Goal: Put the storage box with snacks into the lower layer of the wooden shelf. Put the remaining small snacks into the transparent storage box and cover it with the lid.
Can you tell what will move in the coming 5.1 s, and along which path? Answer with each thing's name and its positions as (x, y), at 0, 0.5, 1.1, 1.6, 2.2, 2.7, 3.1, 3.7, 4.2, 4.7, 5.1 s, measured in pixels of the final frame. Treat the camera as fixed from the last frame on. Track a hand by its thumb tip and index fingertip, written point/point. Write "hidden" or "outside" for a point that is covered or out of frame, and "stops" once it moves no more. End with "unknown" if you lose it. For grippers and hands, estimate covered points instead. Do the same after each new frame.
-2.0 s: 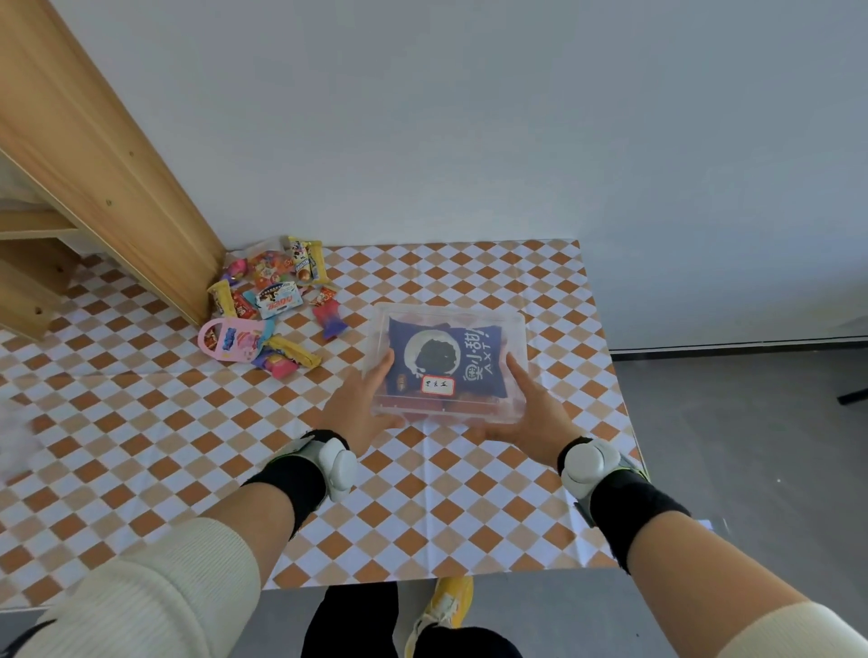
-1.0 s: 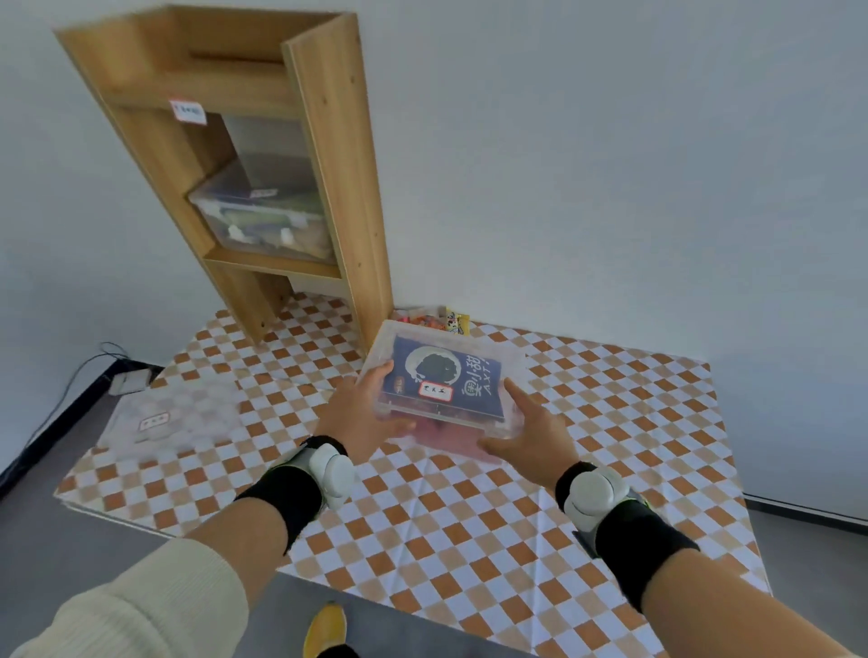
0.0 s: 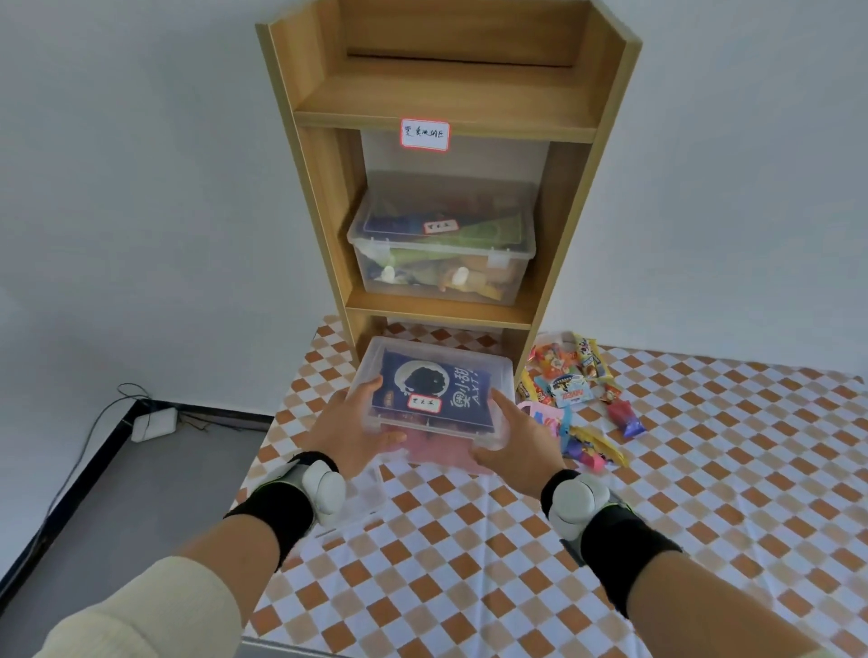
clear box with blue and pink snack bags: (433, 399) (439, 384) (438, 359) (438, 351) (443, 360) stops
small clear box with hinged lid: (350, 509) (350, 509) (350, 509) (350, 509) (328, 496) (481, 473) (672, 483) (738, 496) (741, 485) (731, 479) (750, 472)
left hand: (410, 430)/(379, 379) (414, 415)/(403, 381) (408, 388)/(427, 354) (403, 386)/(406, 367) (309, 469)/(279, 468) (469, 444)/(435, 433) (658, 464)/(615, 433) (745, 540)/(667, 443) (703, 520)/(670, 478) (703, 487)/(674, 450) (581, 438)/(567, 385)
right hand: (470, 444)/(490, 389) (492, 428)/(479, 381) (466, 397)/(454, 356) (445, 395)/(447, 355) (348, 495)/(358, 450) (502, 488)/(509, 436) (689, 507)/(700, 457) (766, 545)/(766, 474) (777, 403)/(802, 388) (700, 410)/(696, 405) (601, 446)/(598, 405)

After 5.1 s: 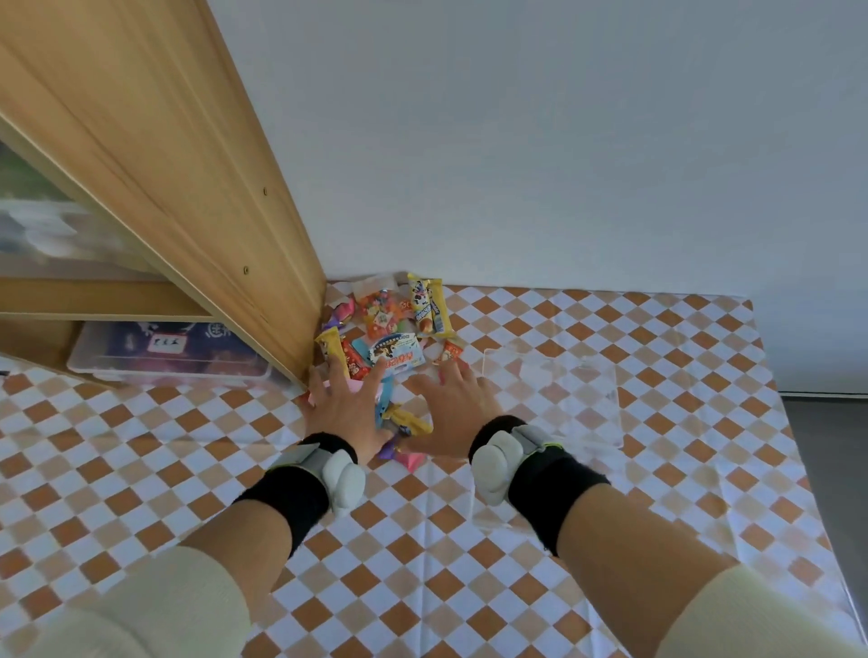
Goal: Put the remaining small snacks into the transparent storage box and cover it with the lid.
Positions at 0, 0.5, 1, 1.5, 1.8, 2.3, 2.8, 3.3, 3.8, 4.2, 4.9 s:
bunch of candies with pink handled packet: (391, 417) (391, 392) (406, 361) (549, 466) (533, 487) (506, 492) (521, 498) (507, 506) stops
bunch of orange, white and yellow snack packets: (392, 323) (392, 323) (392, 323) (392, 323) (392, 323) (392, 323) (392, 323) (392, 323) (400, 313) (401, 321) (506, 373)
left hand: (394, 424)/(380, 356) (380, 404)/(363, 373) (392, 380)/(367, 360) (580, 513)/(555, 454) (539, 526)/(530, 453) (496, 464)/(499, 449) (507, 484)/(516, 457) (436, 395)/(424, 354) (410, 322)/(372, 279) (391, 329)/(374, 295) (483, 405)/(493, 362)
right hand: (402, 443)/(415, 381) (418, 410)/(424, 378) (432, 373)/(449, 355) (565, 497)/(588, 466) (565, 520)/(565, 493) (528, 463)/(510, 450) (561, 453)/(555, 458) (468, 384)/(474, 351) (414, 311)/(426, 277) (426, 332)/(421, 305) (551, 396)/(544, 350)

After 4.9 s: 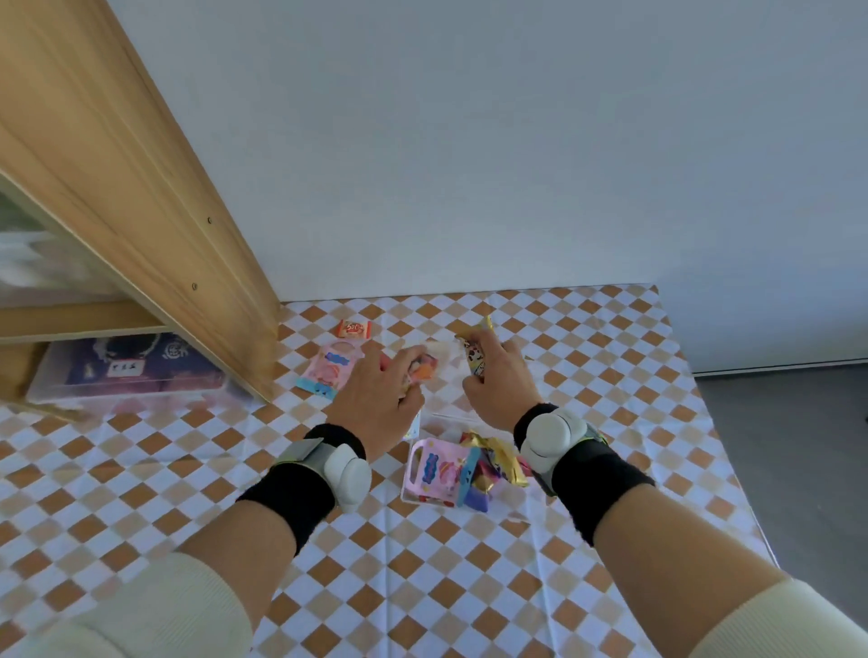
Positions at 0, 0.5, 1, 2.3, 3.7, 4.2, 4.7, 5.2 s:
bunch of orange, white and yellow snack packets: (441, 362) (489, 449) (470, 457) (475, 485) stops
pink snack packet with blue edge: (327, 370) (327, 370) (327, 370) (337, 359) (456, 448) (460, 451) (464, 459) (453, 460)
small orange candy packets: (354, 328) (354, 328) (354, 328) (354, 328) (502, 445) (510, 461) (501, 455) (513, 461)
left hand: (415, 386)/(421, 349) (463, 483)/(485, 423) (466, 460)/(466, 432) (342, 375)/(333, 337) (461, 457)/(450, 448) (450, 463)/(443, 446) (456, 445)/(451, 437) (407, 350)/(428, 377)
right hand: (475, 373)/(465, 335) (523, 463)/(511, 421) (511, 471)/(502, 460) (374, 391)/(351, 330) (487, 456)/(494, 436) (498, 468)/(500, 462) (513, 445)/(532, 425) (578, 386)/(554, 392)

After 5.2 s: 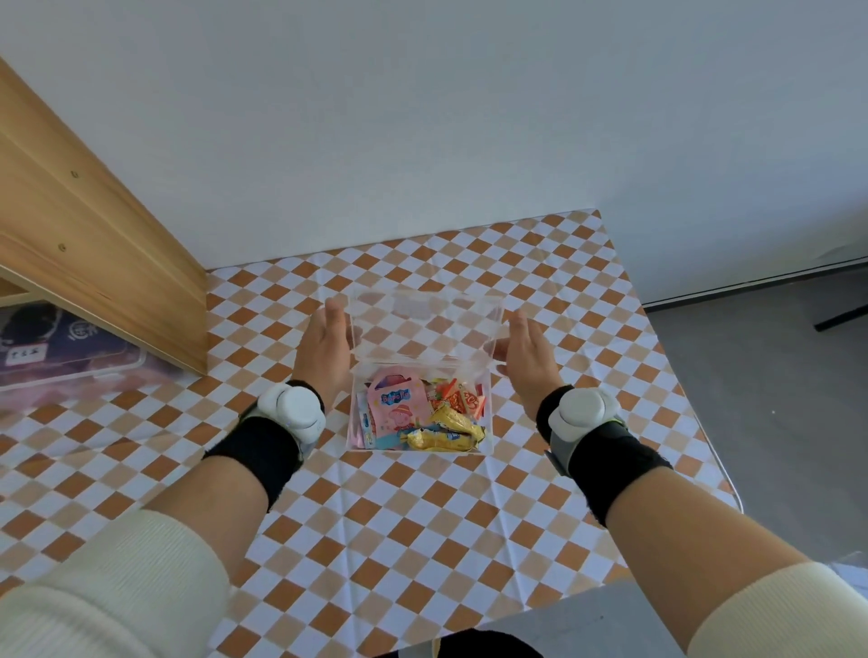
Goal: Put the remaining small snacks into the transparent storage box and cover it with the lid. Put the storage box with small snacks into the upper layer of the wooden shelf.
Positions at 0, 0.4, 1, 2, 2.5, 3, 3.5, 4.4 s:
small clear box with hinged lid: (419, 407) (419, 410) (422, 410) (397, 396) (27, 341) hidden hidden hidden
bunch of orange, white and yellow snack packets: (437, 427) (437, 427) (437, 422) (416, 391) (138, 304) outside outside outside
left hand: (329, 296)/(359, 323) (343, 355)/(362, 398) (396, 466)/(384, 412) (383, 438)/(368, 391) outside unknown
right hand: (516, 314)/(496, 325) (490, 365)/(483, 386) (444, 474)/(451, 412) (432, 441)/(430, 381) (63, 424)/(60, 298) unknown

